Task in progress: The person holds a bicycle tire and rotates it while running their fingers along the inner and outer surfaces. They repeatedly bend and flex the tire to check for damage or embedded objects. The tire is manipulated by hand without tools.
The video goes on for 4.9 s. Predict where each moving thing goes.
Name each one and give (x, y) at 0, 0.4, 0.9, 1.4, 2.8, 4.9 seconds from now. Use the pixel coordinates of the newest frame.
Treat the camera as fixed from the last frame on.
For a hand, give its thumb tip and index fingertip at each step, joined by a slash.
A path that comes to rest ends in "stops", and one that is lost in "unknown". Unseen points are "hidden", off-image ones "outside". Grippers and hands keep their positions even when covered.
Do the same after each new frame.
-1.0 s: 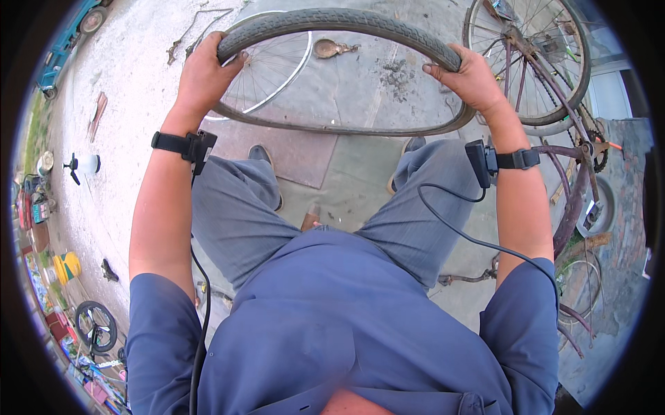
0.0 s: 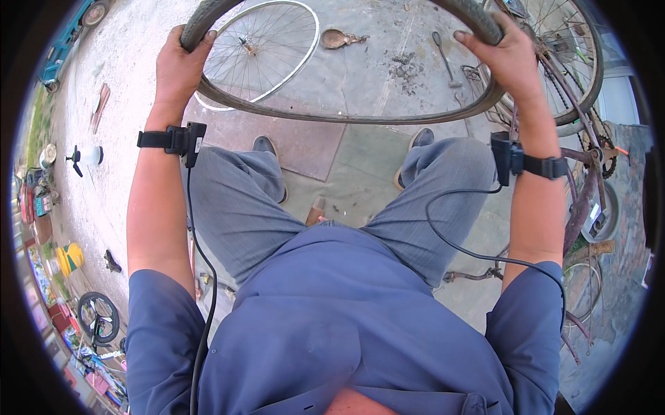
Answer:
worn black bicycle tire: (343, 50) (358, 60) (356, 61) (362, 55) (349, 65) (305, 71)
left hand: (215, 36)/(199, 34) (281, 35)/(263, 2) (257, 43)/(235, 31) (256, 52)/(235, 36) (301, 24)/outside (192, 34)/(178, 20)
right hand: (458, 38)/(472, 24) (445, 53)/(459, 41) (449, 57)/(458, 50) (460, 53)/(475, 42) (438, 48)/(445, 21) (356, 48)/(355, 66)

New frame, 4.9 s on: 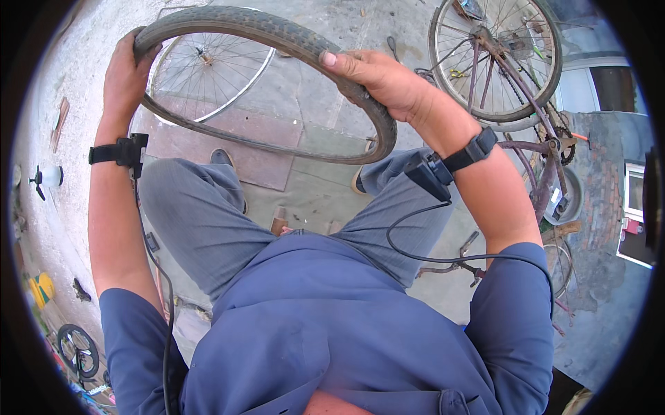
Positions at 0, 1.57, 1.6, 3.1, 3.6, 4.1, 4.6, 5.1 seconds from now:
worn black bicycle tire: (266, 83) (358, 112) (360, 114) (340, 98) (342, 89) (338, 83) (335, 87) (340, 83)
left hand: (154, 45)/(141, 29) (369, 180)/(363, 149) (367, 178)/(361, 146) (345, 148)/(334, 141) (332, 173)/(317, 158) (330, 153)/(320, 140) (327, 165)/(319, 142) (324, 177)/(314, 155)
right hand: (320, 60)/(316, 76) (421, 37)/(405, 57) (421, 43)/(404, 62) (337, 81)/(341, 93) (337, 48)/(337, 55) (315, 109)/(328, 107) (307, 125)/(320, 111) (313, 104)/(320, 104)

